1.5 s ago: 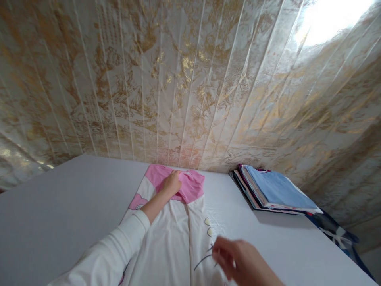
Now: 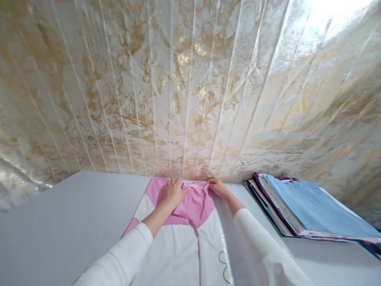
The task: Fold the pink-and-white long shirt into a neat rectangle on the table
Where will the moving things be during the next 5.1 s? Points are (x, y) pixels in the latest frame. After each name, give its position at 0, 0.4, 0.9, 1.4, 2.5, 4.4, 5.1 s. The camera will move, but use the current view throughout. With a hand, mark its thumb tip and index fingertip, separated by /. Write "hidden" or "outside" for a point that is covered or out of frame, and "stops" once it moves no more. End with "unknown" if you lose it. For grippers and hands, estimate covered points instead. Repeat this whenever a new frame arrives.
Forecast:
pink-and-white long shirt: (177, 250) (178, 249) (177, 252) (176, 253) (177, 251) outside outside
left hand: (186, 188)/(181, 184) (183, 181)/(184, 182) (167, 188)/(170, 191) (173, 207)/(174, 211) (186, 221)/(186, 203) outside outside
right hand: (210, 186)/(208, 189) (209, 184)/(207, 187) (207, 182)/(206, 184) (207, 182)/(206, 184) (214, 180)/(211, 177) unknown

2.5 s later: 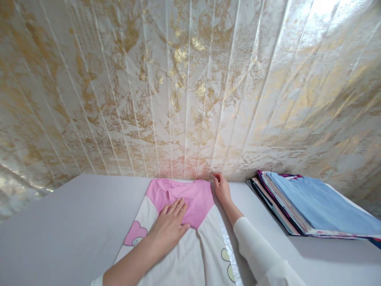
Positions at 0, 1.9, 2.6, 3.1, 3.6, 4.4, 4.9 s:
pink-and-white long shirt: (182, 253) outside outside (182, 280) outside outside outside
left hand: (190, 222)/(189, 203) outside outside (222, 231)/(223, 218) (220, 256)/(230, 247) unknown

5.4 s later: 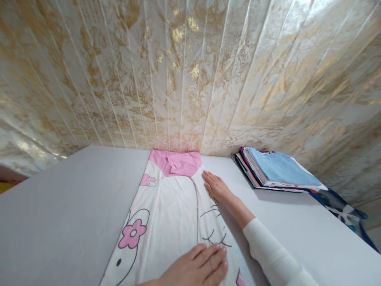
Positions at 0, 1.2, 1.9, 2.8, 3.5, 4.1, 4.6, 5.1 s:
pink-and-white long shirt: (174, 221) (178, 207) (178, 202) (174, 201) (177, 204) (178, 206) (177, 206) (177, 210)
left hand: (216, 284)/(228, 265) (198, 167)/(201, 167) (186, 174)/(191, 177) (202, 192)/(205, 190) (198, 172)/(200, 176) (205, 174)/(207, 166) (207, 238)/(214, 215) (209, 255)/(222, 246)
right hand: (206, 185)/(201, 176) (208, 180)/(207, 170) (199, 187)/(199, 188) (207, 201)/(198, 188) (187, 226)/(193, 197) (192, 230)/(183, 214) (220, 208)/(210, 196) (209, 215)/(201, 197)

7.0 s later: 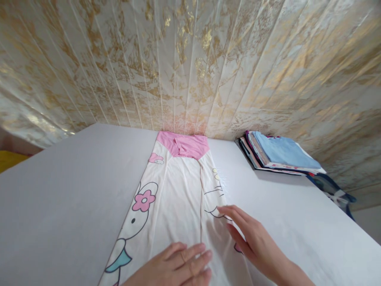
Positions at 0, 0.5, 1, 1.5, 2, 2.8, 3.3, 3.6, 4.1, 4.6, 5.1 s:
pink-and-white long shirt: (177, 205) (179, 194) (180, 185) (184, 180) (190, 183) (194, 187) (196, 187) (192, 183) (191, 182) (195, 180) (192, 178)
right hand: (229, 228)/(217, 215) (204, 170)/(202, 159) (214, 154)/(210, 149) (214, 167)/(210, 165) (220, 166)/(219, 173) (229, 167)/(228, 175) (247, 176)/(238, 180) (230, 191)/(226, 197) (254, 197)/(260, 209) (251, 186)/(234, 181) (215, 146)/(212, 143)

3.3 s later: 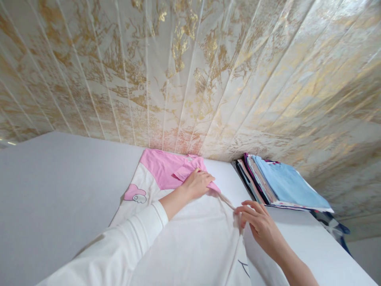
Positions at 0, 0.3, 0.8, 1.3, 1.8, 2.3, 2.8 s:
pink-and-white long shirt: (186, 235) (181, 234) (180, 231) (186, 226) (181, 220) (181, 218) (174, 225)
left hand: (211, 185)/(215, 181) (204, 181)/(210, 180) (204, 170)/(206, 169) (218, 187)/(224, 174) (160, 189)/(160, 174) (154, 203)/(156, 181) (136, 253)/(138, 221)
right hand: (255, 223)/(243, 228) (238, 258)/(232, 270) (268, 264)/outside (262, 244)/(240, 233) (212, 172)/(207, 167) (211, 200)/(212, 185) (211, 242)/(211, 213)

